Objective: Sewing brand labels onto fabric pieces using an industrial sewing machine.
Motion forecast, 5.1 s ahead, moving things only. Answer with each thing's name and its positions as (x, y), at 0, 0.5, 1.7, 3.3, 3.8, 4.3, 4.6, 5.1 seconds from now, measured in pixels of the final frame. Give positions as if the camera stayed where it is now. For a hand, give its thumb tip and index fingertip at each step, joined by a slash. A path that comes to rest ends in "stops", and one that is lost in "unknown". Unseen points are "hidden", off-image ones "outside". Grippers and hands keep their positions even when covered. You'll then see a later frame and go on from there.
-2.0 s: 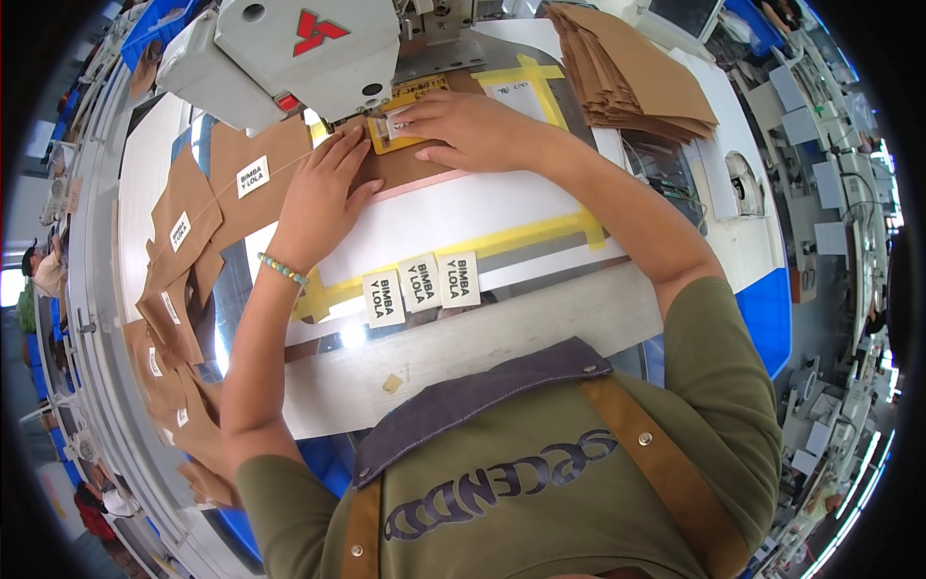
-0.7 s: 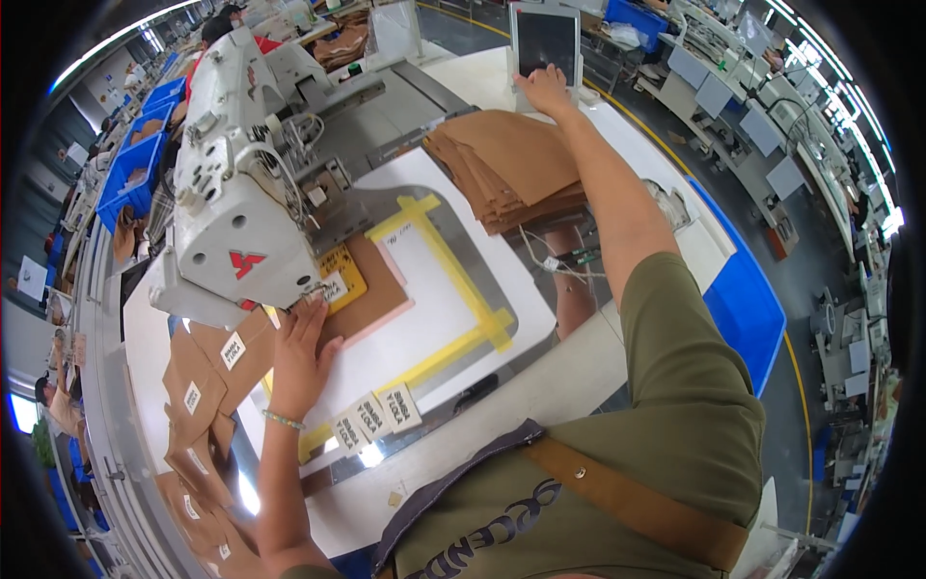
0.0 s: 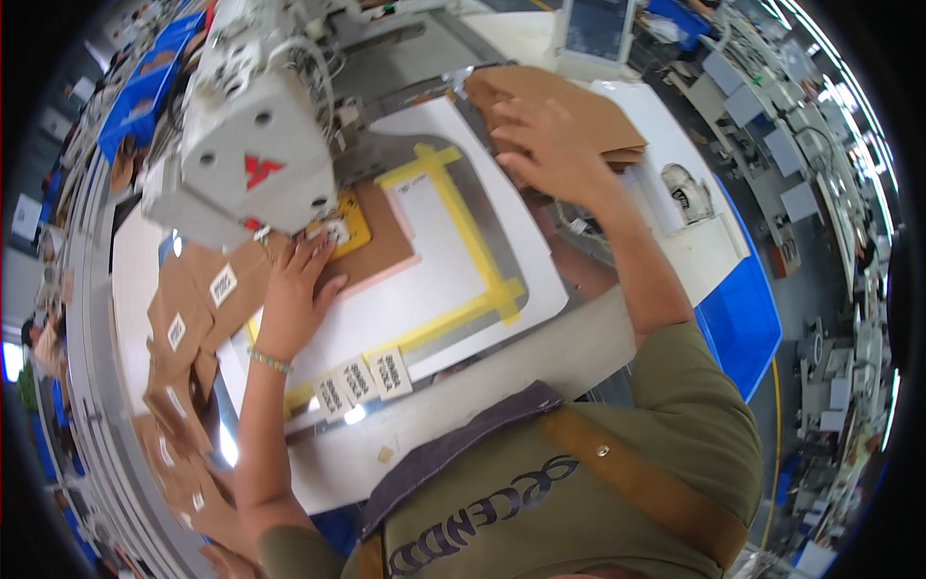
brown fabric piece: (369, 246) (361, 247) (353, 234) (246, 274) stops
brown fabric piece: hidden hidden (565, 112) (456, 170) (361, 245) (378, 240) (377, 241) (373, 245)
left hand: (338, 280)/(330, 243) (345, 273)/(336, 238) (296, 274)/(297, 251) (229, 317)/(206, 296) (356, 330)/(346, 283) unknown
right hand: (506, 160)/(503, 133) (561, 143)/(561, 116) (590, 157)/(579, 134) (426, 240)/(412, 238) (397, 277)/(386, 265) (465, 257)/(445, 217) (465, 264)/(438, 222) (468, 271)/(443, 240)

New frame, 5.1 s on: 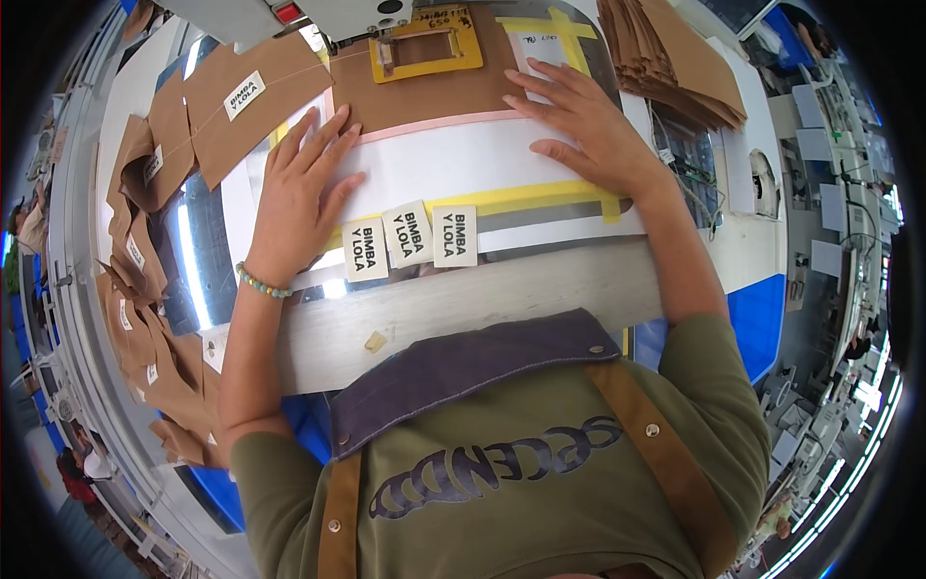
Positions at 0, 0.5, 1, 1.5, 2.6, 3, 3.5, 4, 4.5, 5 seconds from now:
white brand label: (454, 236) (454, 236) (468, 160) (430, 129) (421, 54) (423, 53) (412, 59) (414, 58) (407, 48) (414, 37)
left hand: (352, 177)/(354, 128) (349, 170)/(353, 125) (432, 222)/(426, 140) (406, 143)/(407, 130) (400, 111)/(401, 63) (406, 108)/(412, 61) (377, 106)/(371, 64) (364, 112)/(362, 66) (357, 113)/(356, 67) (369, 103)/(371, 57)
right hand: (530, 145)/(509, 102) (493, 223)/(470, 192) (488, 167)/(470, 149) (453, 130)/(435, 100) (456, 74)/(454, 56) (453, 86)/(447, 55) (436, 85)/(415, 64) (432, 92)/(415, 67) (427, 79)/(413, 58) (428, 72)/(420, 45)

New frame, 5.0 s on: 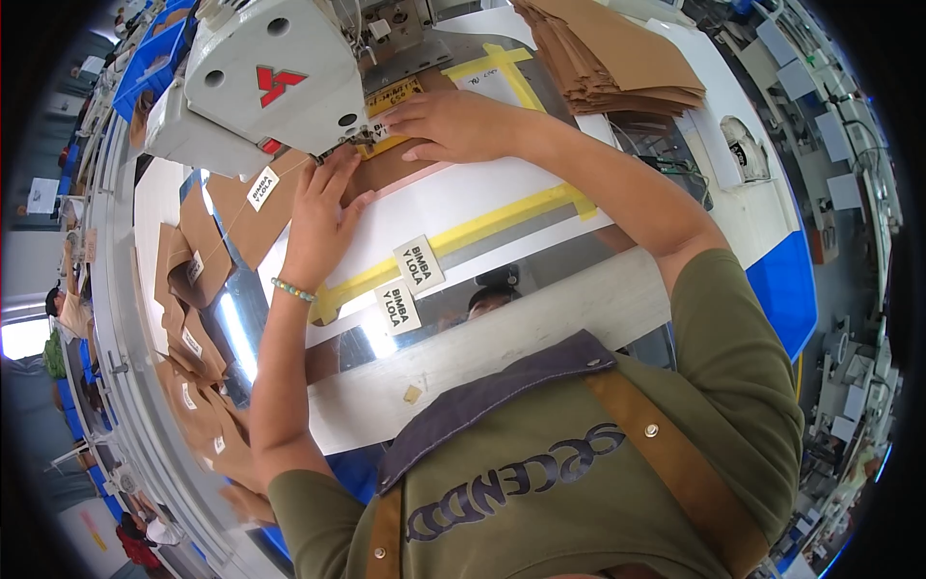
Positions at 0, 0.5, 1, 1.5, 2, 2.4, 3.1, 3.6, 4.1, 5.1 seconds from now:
brown fabric piece: (394, 156) (411, 144) (398, 168) (394, 173) (387, 157) (373, 158) (392, 153) (338, 188) (258, 220) (256, 225)
brown fabric piece: hidden hidden hidden hidden hidden hidden (615, 40) (570, 54) (457, 115) (402, 173)
white brand label: (385, 127) (391, 123) (364, 152) (365, 153) (360, 137) (351, 147) (375, 145) (328, 185) (249, 222) (250, 225)
left hand: (365, 194)/(356, 154) (369, 190)/(361, 151) (365, 196)/(368, 159) (368, 197)/(370, 164) (362, 180)/(364, 148) (334, 199)/(315, 165) (331, 191)/(333, 179) (290, 231)/(288, 226) (223, 278)/(213, 255) (362, 275)/(354, 230)
right hand: (405, 156)/(394, 131) (554, 84)/(542, 57) (616, 87)/(609, 51) (634, 84)/(622, 64) (635, 78)/(624, 66) (639, 69)/(628, 60) (638, 68)/(631, 61) (570, 72)/(554, 58) (426, 183)/(414, 185) (504, 199)/(479, 163)

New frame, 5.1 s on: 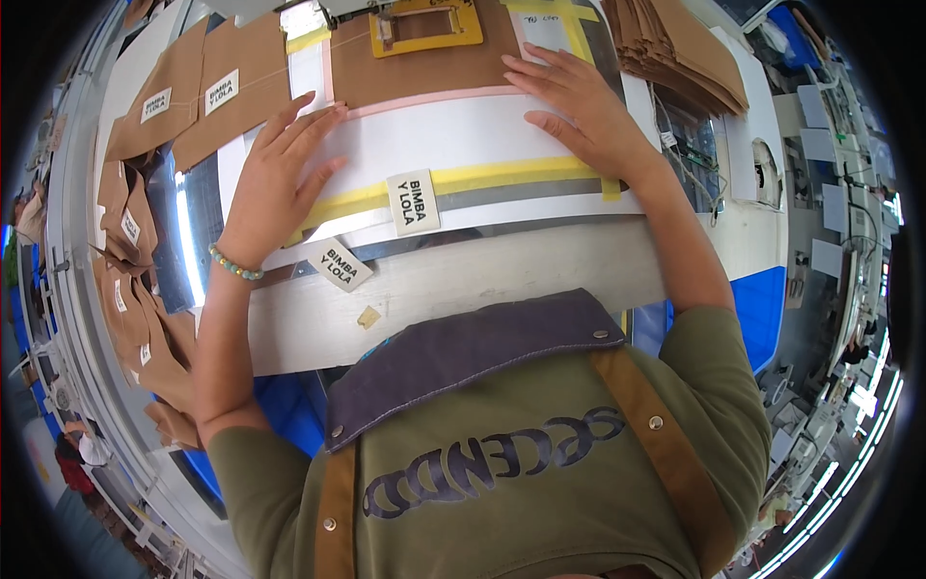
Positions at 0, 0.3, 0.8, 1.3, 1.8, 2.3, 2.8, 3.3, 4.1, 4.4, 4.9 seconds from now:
white brand label: (340, 265) (342, 263) (353, 200) (413, 167) (413, 167) (413, 167) (418, 167) (425, 171) (427, 101) (411, 32) (419, 31)
white brand label: (412, 201) (412, 201) (405, 215) (444, 203) (444, 203) (444, 203) (450, 204) (475, 206) (432, 175) stops
left hand: (337, 166)/(344, 111) (339, 263)/(336, 209) (355, 195)/(342, 189) (356, 142)/(355, 86) (346, 142)/(344, 95) (344, 147)/(346, 103) (392, 189)/(410, 147) (410, 177)/(415, 144) (400, 121)/(411, 105) (377, 92)/(376, 62) (401, 91)/(404, 41)
right hand: (527, 121)/(510, 76) (499, 143)/(474, 107) (440, 228)/(430, 212) (521, 122)/(516, 69) (524, 124)/(509, 69) (523, 122)/(508, 69) (469, 234)/(454, 223) (496, 237)/(481, 227) (456, 131)/(449, 119) (449, 49)/(437, 41) (460, 47)/(442, 40)

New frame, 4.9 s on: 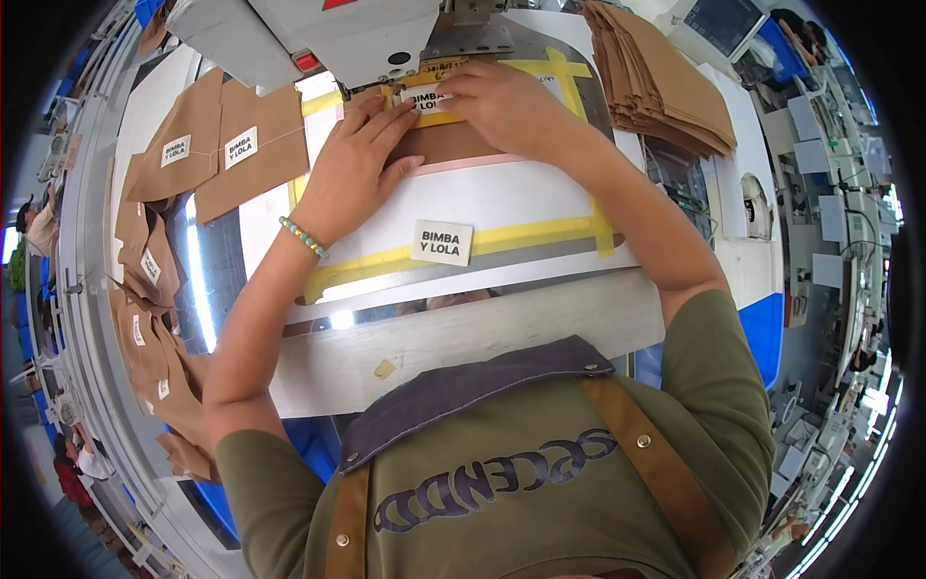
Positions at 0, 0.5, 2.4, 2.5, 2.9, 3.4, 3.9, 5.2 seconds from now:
brown fabric piece: (438, 133) (433, 134) (442, 111) (444, 110) (422, 131) (418, 130) (420, 116) (436, 119)
white brand label: (425, 100) (421, 100) (426, 82) (426, 82) (392, 102) (390, 104) (390, 90) (424, 104)
left hand: (410, 159)/(412, 110) (393, 156)/(388, 114) (374, 153)/(383, 103) (377, 150)/(387, 100) (385, 150)/(391, 112) (386, 151)/(396, 113) (390, 135)/(397, 101) (357, 141)/(363, 131)
right hand: (464, 114)/(447, 107) (466, 122)/(435, 108) (664, 112)/(663, 83) (666, 114)/(666, 86) (679, 113)/(676, 96) (683, 108)/(678, 94) (684, 109)/(680, 95) (671, 63)/(672, 52)

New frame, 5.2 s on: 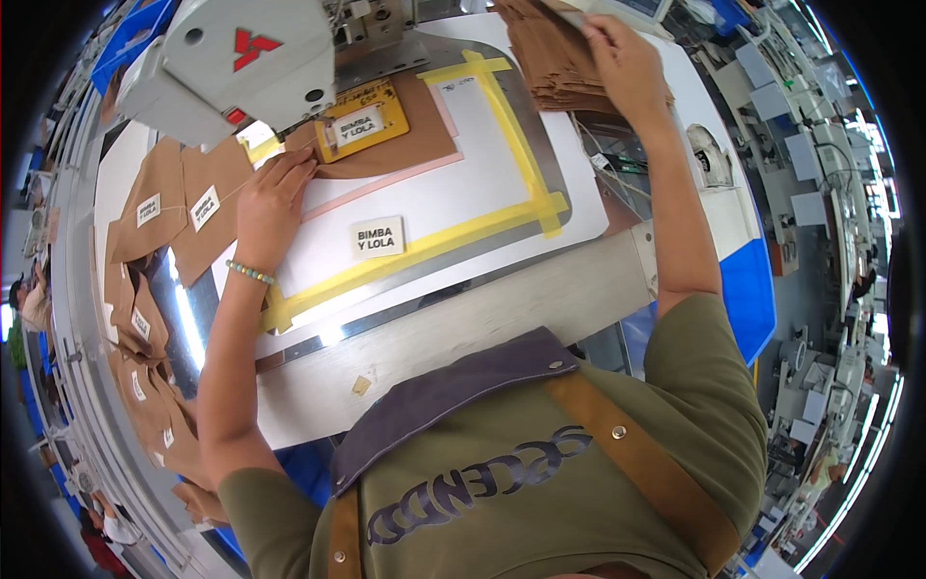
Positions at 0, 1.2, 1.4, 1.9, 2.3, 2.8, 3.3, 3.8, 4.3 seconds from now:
brown fabric piece: (148, 207) (142, 235) (137, 312) (142, 375) stops
brown fabric piece: (373, 140) (250, 196) (250, 196) (250, 196) (250, 196) (247, 201) (236, 188) (231, 197) (231, 197)
brown fabric piece: (593, 36) (417, 104) (414, 95) (405, 96) (410, 105) (394, 122) (377, 131) (361, 146) (375, 145)
white brand label: (357, 129) (244, 205) (244, 205) (244, 205) (244, 205) (248, 204) (227, 195) stops
chain of labeled brown fabric pieces: (142, 355) (142, 355) (142, 355) (210, 471) (179, 460) stops
left hand: (305, 175)/(309, 165) (168, 248)/(145, 259) (175, 295)/(166, 332) (179, 428)/(190, 449) (157, 355)/(142, 349) (342, 221)/(329, 170) (249, 233)/(232, 182) (328, 251)/(317, 190) (321, 246)/(312, 192)
right hand: (586, 35)/(586, 24) (399, 164)/(383, 159) (403, 164)/(387, 158) (400, 156)/(382, 153) (398, 163)/(380, 159) (378, 177)/(359, 175) (360, 181)/(340, 183) (387, 195)/(379, 172) (474, 168)/(448, 124)

